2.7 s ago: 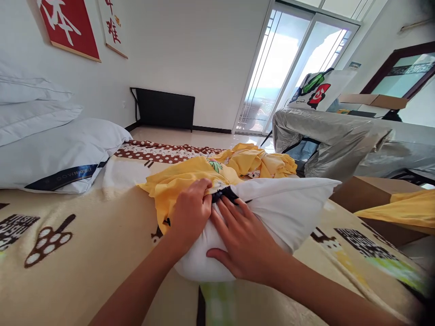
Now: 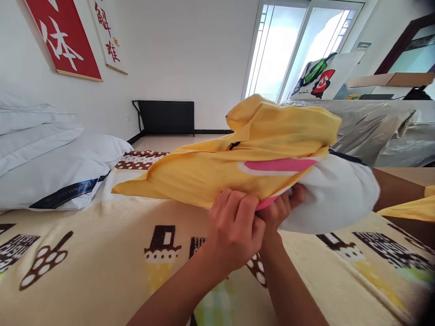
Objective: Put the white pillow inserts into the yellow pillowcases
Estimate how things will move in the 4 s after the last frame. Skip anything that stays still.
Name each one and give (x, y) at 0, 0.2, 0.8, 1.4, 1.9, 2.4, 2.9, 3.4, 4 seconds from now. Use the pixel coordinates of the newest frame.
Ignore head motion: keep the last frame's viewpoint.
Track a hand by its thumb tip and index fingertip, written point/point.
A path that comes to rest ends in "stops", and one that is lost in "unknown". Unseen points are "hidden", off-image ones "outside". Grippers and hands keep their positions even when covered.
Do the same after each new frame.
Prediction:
white pillow insert with navy stripe: (326, 192) (305, 183) (292, 214) (236, 243) (268, 227) (280, 196) (251, 203) (214, 229) (232, 224)
yellow cartoon pillowcase: (238, 158) (222, 162) (224, 160) (208, 171) (184, 171) (200, 177) (179, 170) (164, 171) (169, 179)
left hand: (246, 208)/(259, 209) (237, 198)/(239, 196) (193, 191)/(201, 195) (155, 191)/(161, 190) (190, 205)/(198, 211) (235, 221)/(244, 224) (197, 196)/(194, 207) (184, 195)/(194, 198) (214, 206)/(215, 215)
right hand: (248, 194)/(241, 201) (249, 184)/(247, 190) (231, 204)/(223, 204) (225, 262)/(233, 220) (202, 233)/(205, 207) (232, 202)/(215, 191) (250, 208)/(245, 189) (204, 231)/(205, 203) (209, 216)/(207, 216)

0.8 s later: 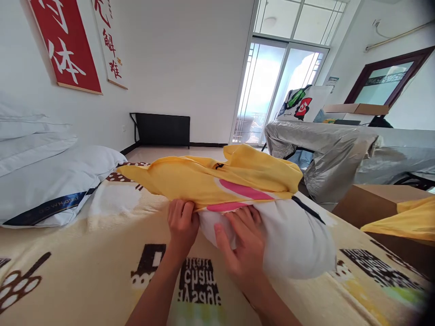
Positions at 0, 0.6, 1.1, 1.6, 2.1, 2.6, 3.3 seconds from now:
white pillow insert with navy stripe: (279, 235) (228, 265) (258, 247) (269, 216) (242, 224) (207, 250) (225, 244)
yellow cartoon pillowcase: (217, 178) (203, 190) (180, 191) (194, 196) (175, 189) (161, 190) (165, 198)
left hand: (188, 209)/(196, 213) (149, 209)/(156, 208) (184, 225)/(192, 231) (228, 242)/(236, 245) (191, 215)/(189, 227) (179, 214)/(189, 218) (207, 226)/(208, 235)
right hand: (224, 224)/(216, 224) (217, 286)/(225, 240) (195, 254)/(198, 227) (225, 221)/(209, 209) (241, 228)/(237, 210) (198, 252)/(199, 222) (202, 235)/(200, 235)

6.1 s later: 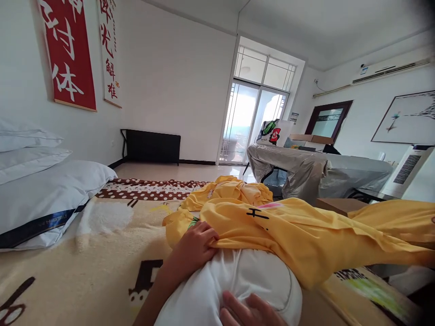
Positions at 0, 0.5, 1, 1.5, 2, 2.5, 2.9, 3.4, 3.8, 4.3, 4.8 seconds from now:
white pillow insert with navy stripe: hidden (214, 262) (211, 259) (225, 267) (222, 253) (216, 255) (220, 245) (206, 229) (209, 225) (219, 225) (226, 226)
yellow cartoon pillowcase: (279, 231) (263, 205) (232, 192) (223, 202) (218, 194) (205, 204) (198, 207) (201, 201) (205, 197) (206, 198) (209, 201)
left hand: (215, 248)/(219, 243) (204, 220)/(201, 228) (187, 209)/(187, 225) (205, 234)/(201, 242) (192, 227)/(194, 230) (190, 230)/(193, 232) (199, 229)/(201, 238) (184, 222)/(184, 233) (184, 223)/(181, 228) (195, 226)/(193, 234) (200, 232)/(206, 237)

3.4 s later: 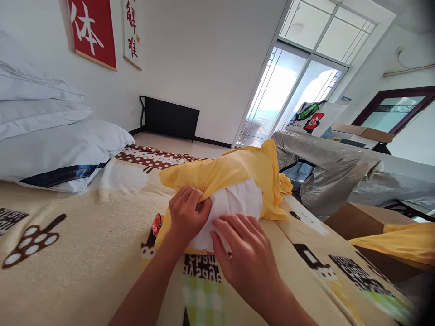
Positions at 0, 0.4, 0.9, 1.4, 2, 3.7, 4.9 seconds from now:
white pillow insert with navy stripe: (228, 208) (229, 205) (240, 207) (248, 210) (233, 203) (258, 210) outside
yellow cartoon pillowcase: (224, 177) (230, 174) (232, 175) (235, 179) (229, 175) (238, 188) (330, 263)
left hand: (201, 196)/(201, 208) (202, 197)/(198, 202) (215, 203)/(212, 211) (220, 210)/(226, 217) (202, 193)/(205, 198) (221, 238)/(218, 248) (195, 227)/(197, 213)
right hand: (219, 231)/(213, 227) (200, 241)/(193, 228) (200, 224)/(198, 228) (199, 221)/(193, 225) (227, 217)/(223, 191) (209, 220)/(208, 213) outside

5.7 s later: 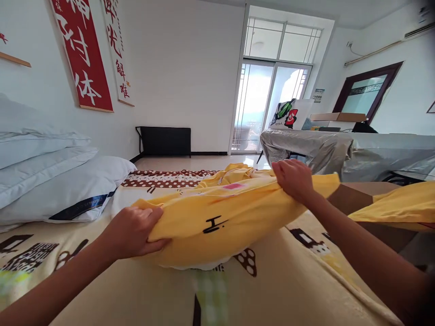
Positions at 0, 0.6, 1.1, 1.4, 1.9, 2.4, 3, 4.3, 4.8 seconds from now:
white pillow insert with navy stripe: (204, 264) (199, 231) (186, 220) (177, 222) (174, 223) (166, 229) (159, 236) hidden hidden
yellow cartoon pillowcase: (231, 219) (230, 189) (215, 181) (209, 181) (205, 185) (193, 191) (189, 203) (191, 209) (179, 214)
left hand: (163, 228)/(153, 215) (155, 194)/(143, 181) (151, 192)/(153, 184) (151, 194)/(154, 187) (151, 192)/(150, 187) (152, 197)/(151, 191) (155, 198)/(138, 185) (143, 191)/(128, 180) unknown
right hand: (274, 163)/(282, 173) (180, 179)/(187, 173) (162, 168)/(168, 171) (151, 172)/(163, 178) (145, 172)/(156, 175) (109, 161)/(121, 169) (104, 166)/(106, 170) (135, 187)/(130, 188) (113, 225)/(100, 228)

